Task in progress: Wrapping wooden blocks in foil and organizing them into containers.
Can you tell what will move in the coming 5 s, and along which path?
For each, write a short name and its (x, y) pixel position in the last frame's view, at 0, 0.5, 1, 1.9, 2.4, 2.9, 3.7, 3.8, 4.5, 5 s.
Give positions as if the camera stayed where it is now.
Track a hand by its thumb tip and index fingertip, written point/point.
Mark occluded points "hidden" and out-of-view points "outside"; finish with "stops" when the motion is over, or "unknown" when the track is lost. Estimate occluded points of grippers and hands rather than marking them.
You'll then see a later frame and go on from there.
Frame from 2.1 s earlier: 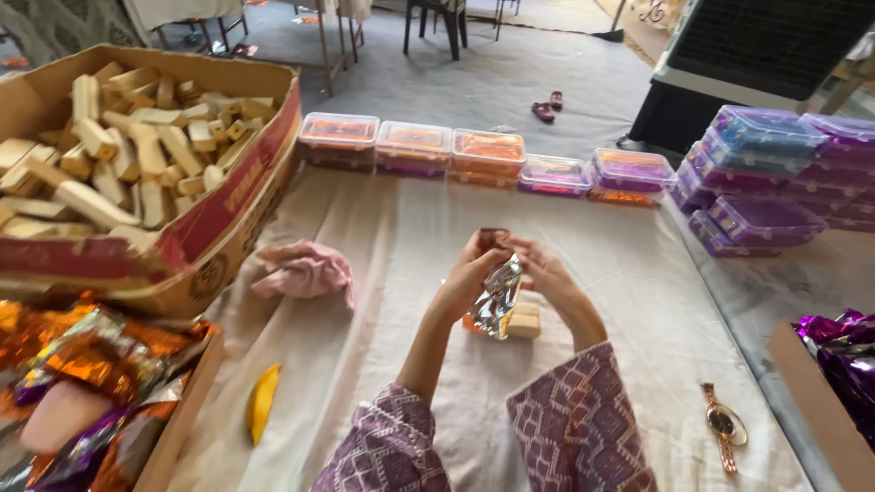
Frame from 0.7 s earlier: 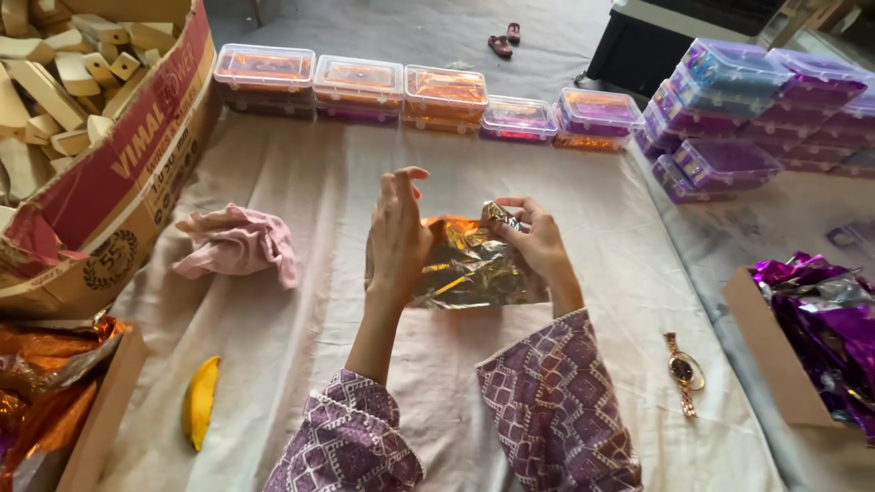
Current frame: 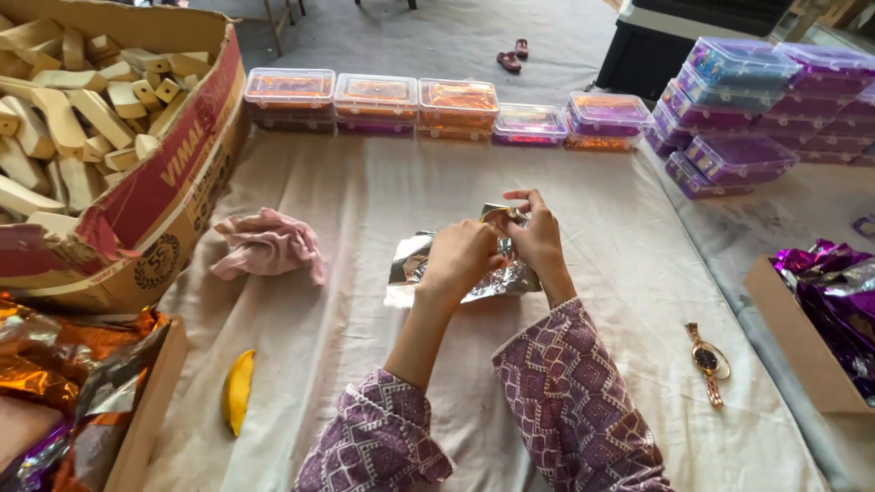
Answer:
orange and silver foil sheet: (458, 267) (448, 253) (438, 250) (412, 247) (406, 256) (429, 254) (477, 257) (483, 263) (473, 257) (476, 272)
small bunch of wooden blocks: (498, 279) (498, 279) (498, 279) (477, 278) (489, 259) (526, 236) (526, 227) (526, 227) (509, 277) (501, 274)
left hand: (503, 267)/(486, 262) (483, 234)/(458, 225) (508, 260)/(466, 229) (466, 247)/(456, 238) (464, 257)/(456, 259) (488, 276)/(480, 247) (522, 284)/(501, 282) (501, 292)/(501, 272) (483, 315)/(483, 253) (486, 297)/(484, 268)
right hand: (500, 218)/(509, 194) (487, 223)/(489, 208) (496, 223)/(494, 213) (482, 306)/(472, 257) (504, 285)/(493, 246) (524, 265)/(529, 227) (528, 254)/(532, 215) (529, 253)/(532, 215) (512, 296)/(499, 263) (505, 301)/(487, 263)

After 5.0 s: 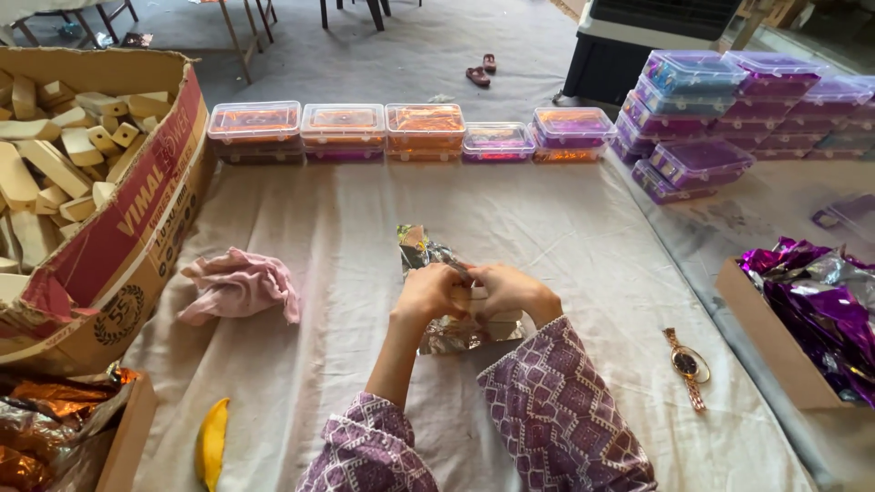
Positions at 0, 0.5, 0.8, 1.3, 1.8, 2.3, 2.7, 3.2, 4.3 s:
left hand: (462, 319)/(459, 289) (445, 327)/(435, 298) (449, 330)/(445, 289) (457, 346)/(460, 292) (473, 349)/(473, 301) (457, 328)/(463, 292) (460, 324)/(452, 302) (442, 299)/(444, 291) (436, 306)/(427, 298)
right hand: (481, 322)/(461, 284) (483, 326)/(462, 287) (486, 320)/(462, 284) (483, 315)/(465, 279) (486, 315)/(488, 297) (477, 330)/(474, 302) (484, 320)/(477, 300) (483, 315)/(480, 298) (477, 301)/(480, 304)

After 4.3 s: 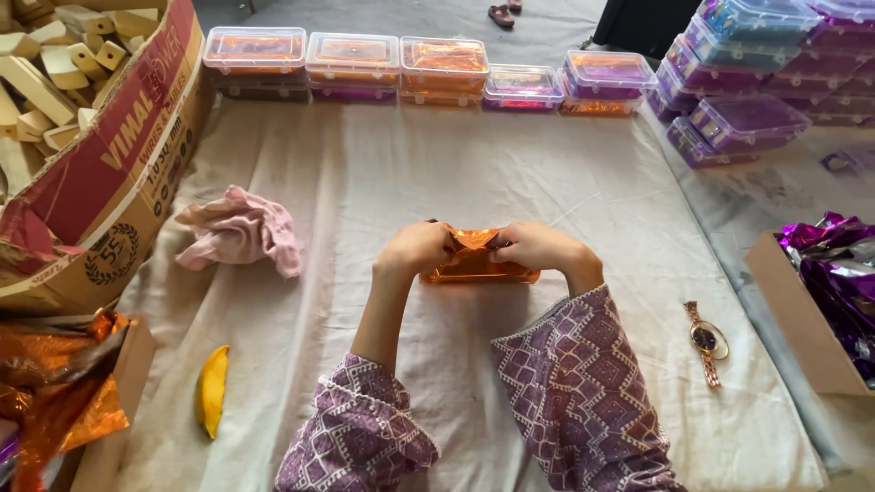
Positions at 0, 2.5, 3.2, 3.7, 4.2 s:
left hand: (452, 261)/(443, 253) outside/(521, 479) (469, 262)/(471, 254) (463, 247)/(470, 246) (464, 247)/(465, 247)
right hand: (496, 259)/(498, 262) (496, 245)/(483, 238) (505, 246)/(492, 242) (500, 241)/(489, 234) (488, 264)/(481, 236)

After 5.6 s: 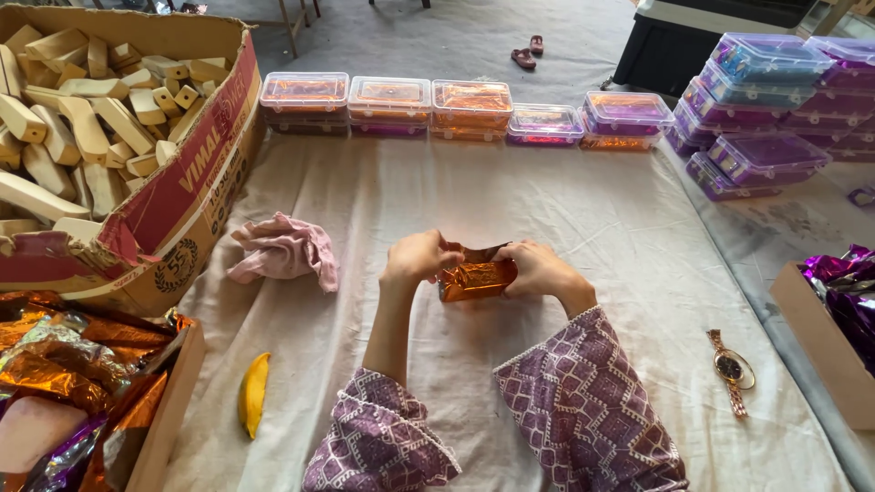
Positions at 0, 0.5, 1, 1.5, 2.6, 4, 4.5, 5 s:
orange and silver foil sheet: (477, 276) (472, 273) (486, 276) (490, 274) (500, 267) (485, 270) (492, 271) (500, 272)
left hand: (457, 258)/(445, 255) (425, 267)/(421, 249) (487, 254)/(479, 243) (491, 253)/(485, 245) (486, 268)/(489, 254) (442, 266)/(443, 222) (477, 268)/(470, 223) (482, 274)/(484, 268)
right hand: (510, 292)/(495, 259) (507, 296)/(494, 261) (507, 299)/(493, 262) (506, 292)/(506, 252) (504, 275)/(498, 243) (500, 262)/(501, 255) (499, 264)/(500, 257) (503, 257)/(501, 256)

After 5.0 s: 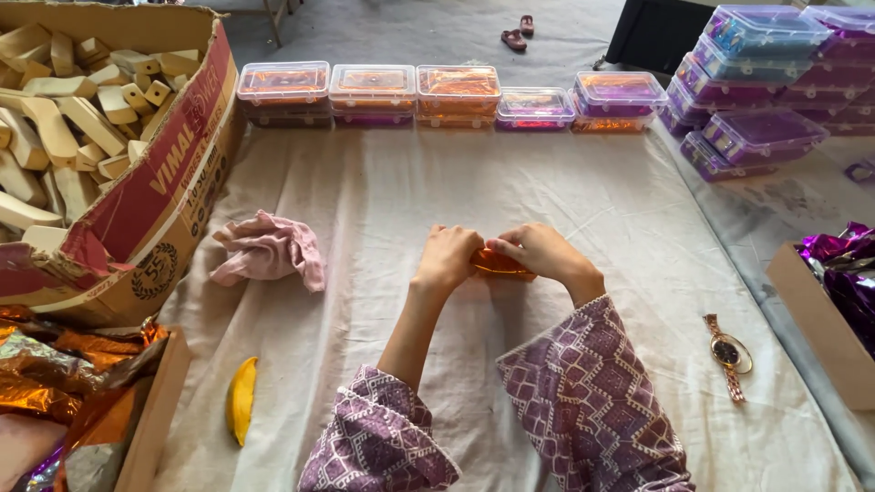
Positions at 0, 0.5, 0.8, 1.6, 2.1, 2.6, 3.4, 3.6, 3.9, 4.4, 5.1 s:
orange and silver foil sheet: (492, 264) (476, 271) (444, 252) (428, 232) (429, 233) (406, 234) stops
pink cloth: (268, 250) (268, 250) (268, 250) (268, 250) (268, 250) (268, 250) (375, 189) (468, 207) (497, 214) (506, 204) (531, 240)
left hand: (475, 266)/(477, 259) (465, 275)/(464, 264) (437, 260)/(429, 250) (430, 228)/(413, 224) (426, 231)/(391, 206) (402, 219)/(380, 205) (397, 185)/(397, 152) (494, 195)/(494, 165) (499, 200)/(482, 151) (526, 207)/(532, 190) (526, 197)/(532, 187)
right hand: (495, 247)/(493, 247) (505, 273)/(493, 245) (500, 262)/(499, 236) (504, 272)/(506, 246) (506, 272)/(507, 247) (506, 274)/(507, 250) (485, 237)/(485, 199) (512, 205)/(491, 159) (531, 203)/(519, 183) (534, 182)/(522, 161) (541, 242)/(534, 230)

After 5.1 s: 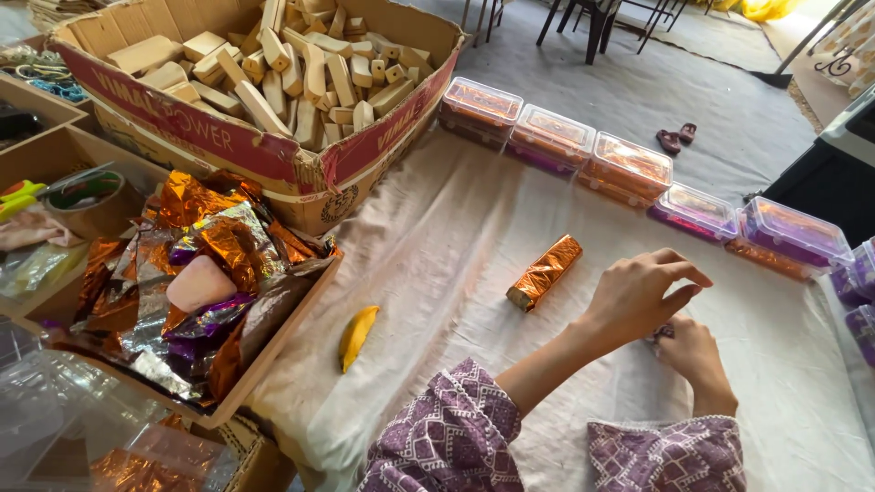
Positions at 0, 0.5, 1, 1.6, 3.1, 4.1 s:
pink cloth: (662, 332) (651, 328) (639, 323) (643, 322) (640, 307) (634, 312)
left hand: (698, 290)/(706, 283) (706, 290)/(713, 283) (707, 284)/(705, 270) (315, 129)/(309, 120) (329, 89)/(327, 88) (318, 79)/(312, 91)
right hand: (660, 340)/(656, 325) (641, 329)/(652, 323) (639, 318)/(645, 312) (643, 318)/(647, 318) (651, 323)/(648, 313) (639, 318)/(637, 312)

